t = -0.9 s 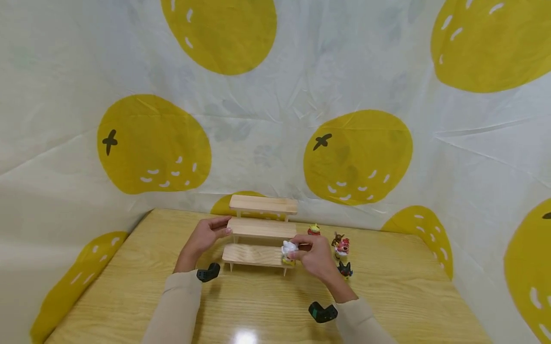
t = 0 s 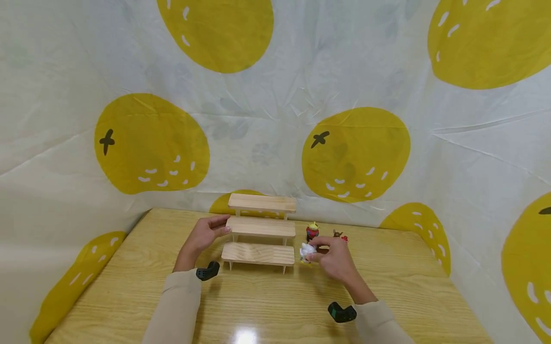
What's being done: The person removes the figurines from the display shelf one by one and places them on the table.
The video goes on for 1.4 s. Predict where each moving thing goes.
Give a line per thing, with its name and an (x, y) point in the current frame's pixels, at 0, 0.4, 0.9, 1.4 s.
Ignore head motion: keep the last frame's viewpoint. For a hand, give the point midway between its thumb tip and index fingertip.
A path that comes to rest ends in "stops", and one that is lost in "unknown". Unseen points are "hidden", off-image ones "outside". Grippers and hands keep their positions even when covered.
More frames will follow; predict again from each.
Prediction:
white and yellow figurine: (307, 252) (311, 256) (312, 260) (312, 263)

